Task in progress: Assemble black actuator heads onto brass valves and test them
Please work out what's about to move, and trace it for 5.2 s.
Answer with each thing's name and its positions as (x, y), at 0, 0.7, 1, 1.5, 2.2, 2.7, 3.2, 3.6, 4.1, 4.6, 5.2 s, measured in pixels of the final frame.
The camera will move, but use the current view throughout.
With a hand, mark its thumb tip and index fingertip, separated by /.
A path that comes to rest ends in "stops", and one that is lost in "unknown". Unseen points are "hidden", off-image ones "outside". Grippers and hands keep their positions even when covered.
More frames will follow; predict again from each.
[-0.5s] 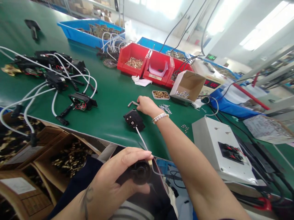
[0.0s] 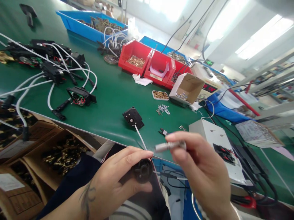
black actuator head: (133, 119) (133, 119) (133, 119) (133, 119) (133, 119) (133, 119) (133, 119) (133, 119) (130, 118) (153, 141) (169, 154)
brass valve with black collar: (143, 170) (154, 182) (151, 184) (148, 180) (144, 175) (138, 182) (134, 167) (126, 155) (155, 160) (163, 174) (163, 181)
L-shaped metal key: (169, 146) hidden hidden hidden hidden hidden (198, 124) (131, 97) stops
left hand: (150, 181)/(154, 155) (164, 196)/(170, 170) (159, 198)/(168, 175) (156, 190)/(164, 169) (149, 183)/(156, 164) (142, 189)/(156, 170) (144, 183)/(147, 158) (139, 170)/(135, 141) (131, 117)/(122, 113) (163, 141)/(153, 123) (165, 153)/(174, 139)
right hand: (172, 145)/(163, 137) (167, 188)/(156, 179) (165, 192)/(156, 180) (160, 185)/(149, 176) (158, 188)/(149, 176) (153, 189)/(143, 177) (193, 128)/(182, 114) (145, 114)/(141, 107) (157, 176)/(154, 149) (173, 178)/(163, 157) (175, 186)/(161, 162)

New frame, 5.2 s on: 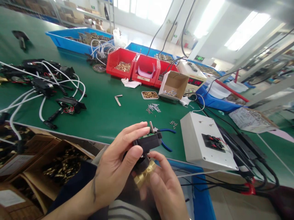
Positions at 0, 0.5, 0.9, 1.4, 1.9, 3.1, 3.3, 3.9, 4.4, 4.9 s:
black actuator head: (146, 144) (136, 136) (142, 139) (148, 144) (161, 150) (141, 133) (141, 133) (142, 134) (145, 137) (146, 137)
brass valve with black collar: (145, 171) (145, 175) (146, 171) (154, 161) (163, 180) (144, 145) (144, 145) (145, 147) (147, 152) (148, 152)
small metal retaining pin: hidden hidden hidden hidden hidden (159, 110) (161, 109) (160, 113) (156, 135) (153, 139)
left hand: (140, 143)/(148, 130) (122, 132)/(137, 126) (132, 140)/(140, 129) (153, 168)/(149, 130) (156, 176)/(153, 141) (143, 150)/(139, 129) (143, 150)/(139, 129) (143, 151)/(139, 129) (145, 155)/(143, 131) (146, 155)/(144, 131)
right hand: (153, 173)/(146, 155) (157, 173)/(143, 159) (156, 171)/(148, 156) (156, 160)/(156, 146) (196, 152)/(167, 134) (156, 109)/(159, 107) (158, 108)/(161, 107) (160, 117)/(155, 111) (154, 140)/(148, 128) (159, 137)/(155, 137)

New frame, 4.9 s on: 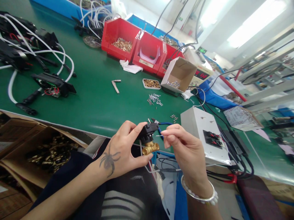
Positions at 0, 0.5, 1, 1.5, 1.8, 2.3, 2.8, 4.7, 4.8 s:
blue-handled cutting pliers: (162, 127) (162, 127) (162, 127) (162, 127) (157, 139) (276, 148) (214, 135) (214, 140) (214, 140)
small metal retaining pin: (159, 136) (150, 136) (148, 138) (149, 135) (148, 136) (148, 134) (148, 135) (150, 135) (151, 135)
right hand: (166, 133)/(162, 133) (157, 133)/(153, 136) (156, 135)/(151, 138) (160, 131)/(168, 113) (152, 144)/(158, 128) (224, 139)/(236, 132) (193, 136)/(190, 128) (182, 138)/(177, 134) unknown

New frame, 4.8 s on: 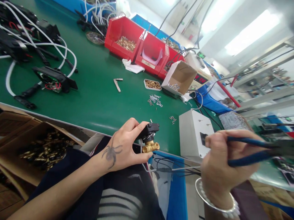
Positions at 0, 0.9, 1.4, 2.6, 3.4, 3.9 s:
blue-handled cutting pliers: (214, 142) (213, 143) (187, 141) (259, 145) (170, 144) (223, 137)
left hand: (149, 150)/(150, 124) (150, 151)/(153, 128) (151, 151)/(153, 128) (152, 152)/(155, 129) (152, 152)/(154, 129) (155, 153)/(154, 128)

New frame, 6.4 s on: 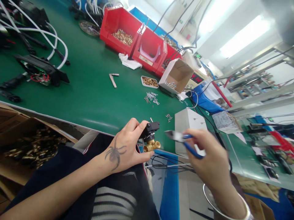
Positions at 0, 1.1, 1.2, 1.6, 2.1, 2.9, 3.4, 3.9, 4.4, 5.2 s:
black actuator head: (150, 130) (152, 129) (152, 129) (154, 130) (153, 128) (153, 128) (154, 128) (156, 131) (159, 142) (156, 138)
brass valve with black collar: (152, 145) (154, 144) (154, 144) (155, 146) (154, 143) (155, 144) (155, 143) (157, 147) (163, 171) (161, 173)
blue-handled cutting pliers: (185, 141) (264, 151) (170, 141) (177, 140) (220, 144) (191, 137) (178, 137) (195, 140) (222, 163) (207, 141)
small metal retaining pin: (151, 134) (153, 134) (153, 134) (155, 134) (154, 133) (154, 133) (155, 133) (157, 136) (165, 153) (165, 155)
left hand: (151, 148)/(151, 126) (153, 148)/(153, 125) (153, 148)/(152, 125) (153, 148)/(153, 126) (154, 148)/(153, 125) (154, 147)/(154, 125) (154, 147)/(154, 125) (155, 150)/(159, 124) (164, 165)/(171, 137) (161, 161)/(165, 141)
right hand: (187, 140)/(182, 137) (203, 135)/(201, 130) (188, 139)/(181, 135) (186, 140)/(179, 137) (197, 136)/(195, 132) (190, 138)/(185, 133) (192, 136)/(187, 132) (172, 139)/(171, 135) (172, 149)/(179, 144) (174, 146)/(178, 138)

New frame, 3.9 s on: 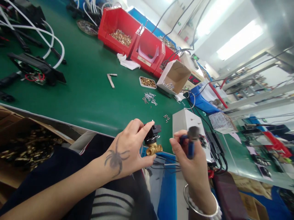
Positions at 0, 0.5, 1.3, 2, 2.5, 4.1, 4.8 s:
black actuator head: (153, 132) (156, 143) (152, 140) (159, 142) (144, 127) (150, 136) (143, 126)
brass valve with black collar: (154, 149) (159, 172) (157, 174) (159, 173) (147, 152) (155, 162) (144, 143)
blue-handled cutting pliers: (191, 141) (216, 164) (201, 142) (235, 165) (154, 135) (167, 133) (161, 128)
small metal retaining pin: (154, 137) (161, 154) (161, 156) (161, 158) (146, 134) (146, 148) (143, 132)
left hand: (152, 151)/(156, 125) (160, 167)/(167, 138) (157, 163)/(160, 142) (154, 160)/(160, 142) (139, 154)/(139, 126) (147, 162)/(148, 132) (142, 145)/(139, 129)
right hand: (169, 140)/(168, 136) (168, 150)/(175, 145) (170, 147)/(174, 139) (169, 154)/(186, 147) (149, 128)/(154, 123) (191, 136)/(175, 118) (163, 129)/(157, 132)

